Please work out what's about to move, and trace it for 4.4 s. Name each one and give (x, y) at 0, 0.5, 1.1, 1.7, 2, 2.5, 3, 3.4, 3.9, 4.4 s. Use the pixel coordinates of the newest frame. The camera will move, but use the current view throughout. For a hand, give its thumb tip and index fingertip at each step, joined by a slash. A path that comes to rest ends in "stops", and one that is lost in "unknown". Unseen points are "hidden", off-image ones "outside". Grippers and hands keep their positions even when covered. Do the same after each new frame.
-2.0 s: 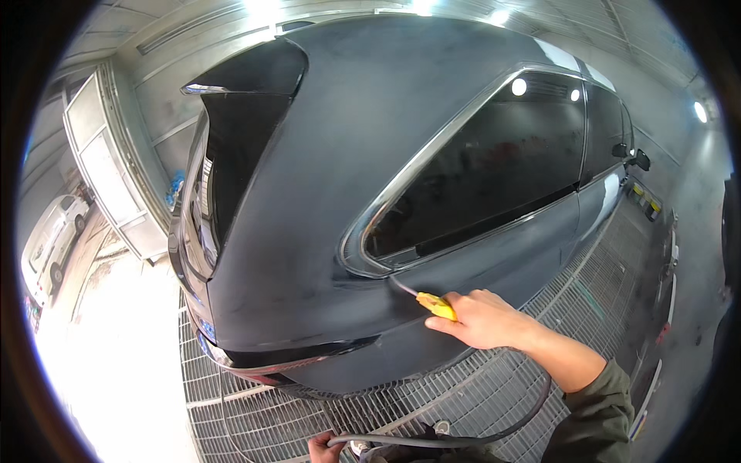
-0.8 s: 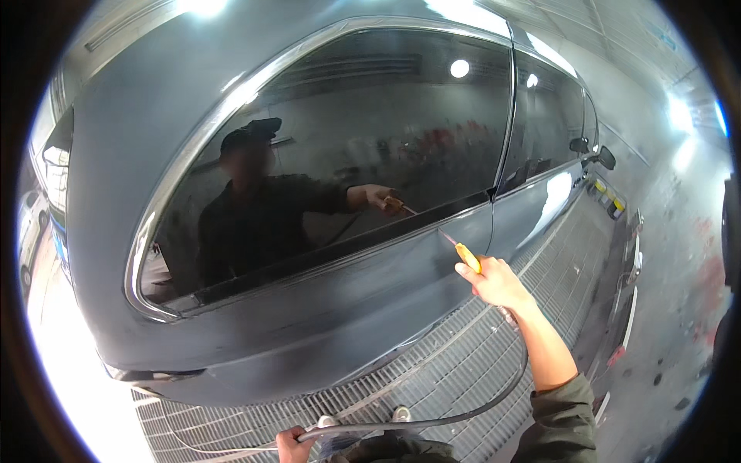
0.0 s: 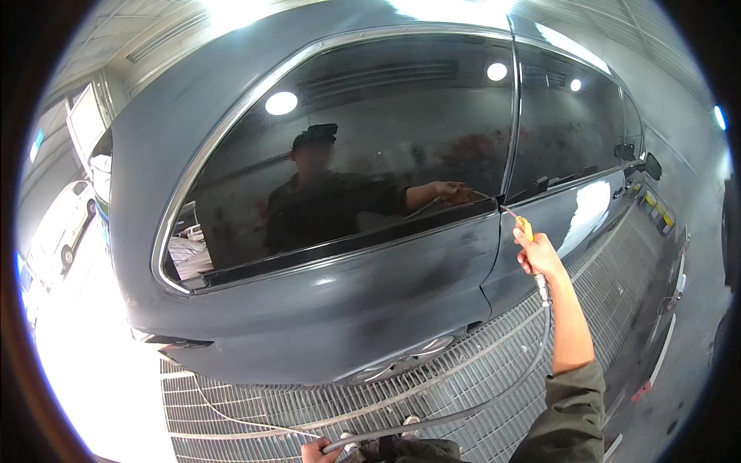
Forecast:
yellow air blow gun: (526, 230) (504, 245) (363, 277) (226, 313) (239, 313) (330, 303) (435, 274) (499, 249) (519, 230) (455, 250)
gray air hose: (475, 410) (474, 429) (427, 442) (369, 451) (369, 461) outside (439, 452) (469, 426) (471, 407) (470, 437)
left hand: (337, 445)/(334, 441) (335, 451)/(336, 444) (312, 449)/outside (273, 461)/outside (269, 457)/outside (281, 448)/(280, 460) (308, 446)/(303, 457) (333, 447)/(328, 459) (343, 449)/(338, 458) (334, 450)/(331, 460)
right hand: (514, 229)/(518, 249) (493, 250)/(493, 262) (353, 288)/(374, 302) (218, 328)/(244, 322) (228, 328)/(258, 319) (313, 317)/(353, 321) (421, 285)/(447, 297) (486, 252)/(500, 271) (508, 232)/(517, 255) (444, 255)/(449, 270)

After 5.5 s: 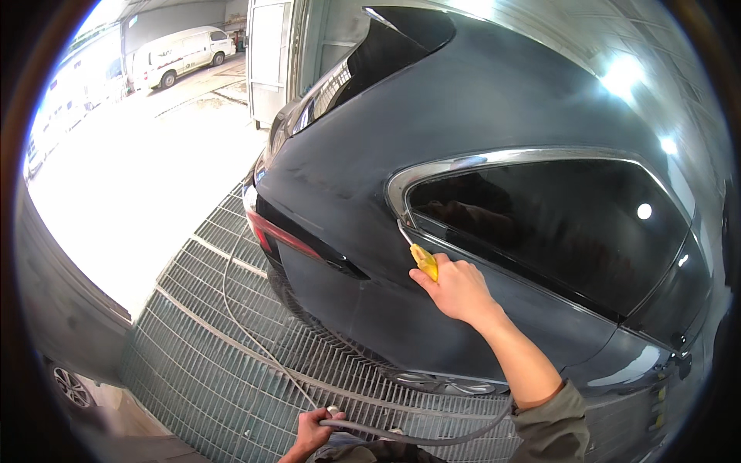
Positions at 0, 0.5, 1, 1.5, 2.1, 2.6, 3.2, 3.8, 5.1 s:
yellow air blow gun: (425, 262) (458, 210) (599, 195) (477, 195) (455, 193) (466, 206) (429, 168) (374, 176) (398, 249)
gray air hose: (434, 442) (451, 437) (487, 422) (464, 425) (461, 438) (451, 430) (366, 429) (322, 426) (309, 449)
left hand: (343, 414)/(331, 426) (348, 405)/(335, 417) (357, 399)/(354, 406) (353, 400)/(342, 414) (319, 394)/(313, 411) (326, 399)/(318, 413) (263, 346)/(253, 359) (251, 334)/(242, 346) (258, 342)/(246, 352)
right hand: (414, 272)/(440, 271) (442, 220)/(475, 226) (586, 195)/(595, 220) (459, 204)/(474, 215) (435, 202)/(445, 219) (448, 211)/(453, 224) (407, 167)/(416, 196) (352, 179)/(371, 209) (375, 249)/(385, 269)

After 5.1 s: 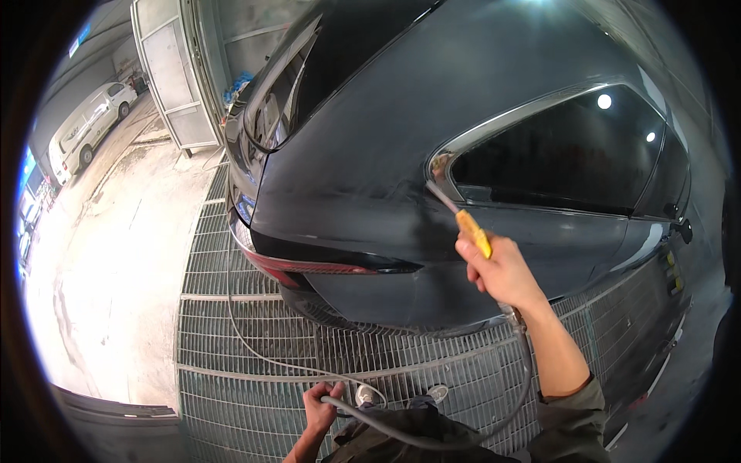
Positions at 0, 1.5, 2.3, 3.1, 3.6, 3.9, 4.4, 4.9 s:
yellow air blow gun: (474, 233) (560, 155) (645, 114) (484, 210) (487, 257) (511, 257) (556, 254) (593, 252)
gray air hose: (452, 447) (479, 408) (547, 310) (456, 418) (444, 434) (457, 432) (485, 425) (526, 411)
left hand: (342, 384)/(335, 400) (357, 377)/(351, 392) (428, 393)/(431, 388) (340, 376)/(343, 396) (338, 372)/(337, 391) (352, 368)/(352, 387) (376, 366)/(373, 385) (410, 366)/(405, 385)
right hand: (457, 243)/(463, 257) (546, 155)/(552, 186) (634, 104)/(631, 120) (475, 223)/(487, 225) (477, 265)/(491, 270) (502, 263)/(513, 273) (548, 257)/(553, 270) (586, 252)/(586, 269)

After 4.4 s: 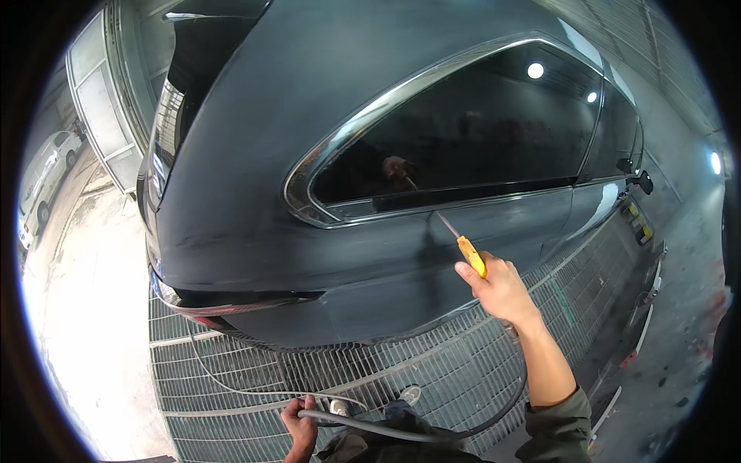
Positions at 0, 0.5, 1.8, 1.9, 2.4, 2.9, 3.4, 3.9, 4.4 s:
yellow air blow gun: (471, 256) (526, 240) (583, 211) (585, 209) (576, 214) (498, 241) (386, 273) (465, 254) (519, 239)
gray air hose: (438, 439) (483, 416) (531, 352) (532, 348) (529, 367) (475, 407) (417, 440) (451, 423) (486, 404)
left hand: (309, 395)/(312, 413) (343, 390)/(343, 409) (409, 373)/(408, 390) (413, 374)/(411, 390) (411, 377)/(409, 393) (359, 392)/(359, 410) (299, 418)/(307, 435) (330, 403)/(334, 420) (370, 388)/(372, 405)
right hand: (458, 264)/(473, 273) (516, 243)/(522, 259) (577, 209)/(577, 226) (580, 206)/(578, 221) (570, 214)/(567, 228) (491, 249)/(495, 253) (377, 289)/(399, 281) (456, 266)/(475, 269) (512, 247)/(522, 252)

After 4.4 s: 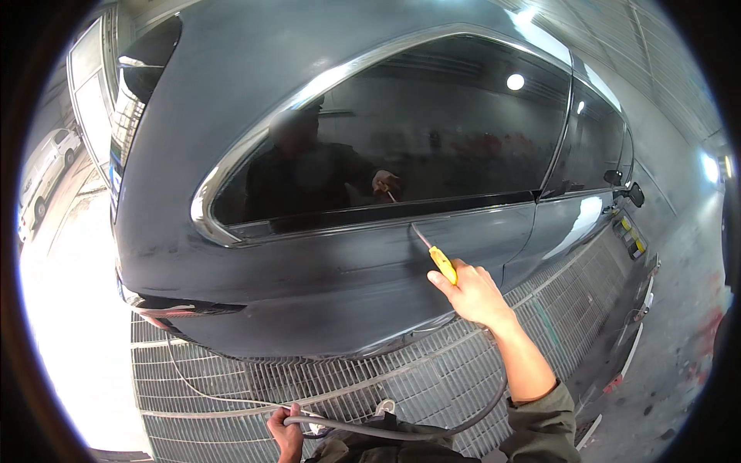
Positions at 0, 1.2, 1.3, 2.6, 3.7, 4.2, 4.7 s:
yellow air blow gun: (443, 264) (533, 237) (534, 237) (540, 216) (542, 233) (549, 237) (520, 242)
gray air hose: (417, 436) (479, 394) (479, 393) (470, 371) (489, 390) (491, 399) (484, 419)
left hand: (294, 404)/(296, 420) (362, 394)/(360, 409) (364, 394)/(362, 408) (356, 404)/(353, 408) (375, 407)/(371, 410) (369, 403)/(368, 409) (364, 408)/(362, 423)
right hand: (430, 274)/(451, 279) (526, 240)/(531, 255) (528, 239)/(532, 254) (531, 214)/(530, 234) (536, 234)/(532, 250) (549, 227)/(536, 242) (517, 237)/(505, 253)

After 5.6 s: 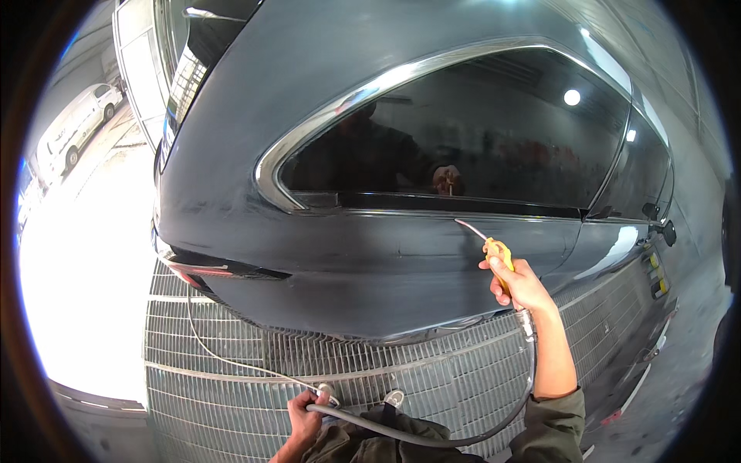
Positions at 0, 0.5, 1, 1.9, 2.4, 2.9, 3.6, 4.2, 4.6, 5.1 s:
yellow air blow gun: (499, 257) (446, 252) (379, 243) (308, 229) (325, 250) (339, 322) (296, 322) (262, 316) (256, 297) (222, 291)
gray air hose: (452, 443) (429, 450) (409, 451) (399, 419) (403, 424) (351, 433) (302, 446) (236, 429) (233, 425) (226, 421)
left hand: (325, 392)/(321, 409) (304, 388)/(300, 403) (287, 382)/(283, 399) (292, 383)/(289, 398) (295, 382)/(293, 397) (283, 383)/(279, 398) (234, 406)/(233, 420) (194, 352)/(189, 365) (192, 341)/(187, 353) (181, 339)/(178, 352)
right hand: (490, 256)/(482, 269) (432, 257)/(433, 270) (362, 253)/(376, 270) (294, 247)/(320, 226) (305, 280)/(335, 263) (319, 334)/(339, 311) (279, 329)/(300, 319) (250, 314)/(267, 316) (238, 300)/(253, 303) (210, 289)/(235, 277)

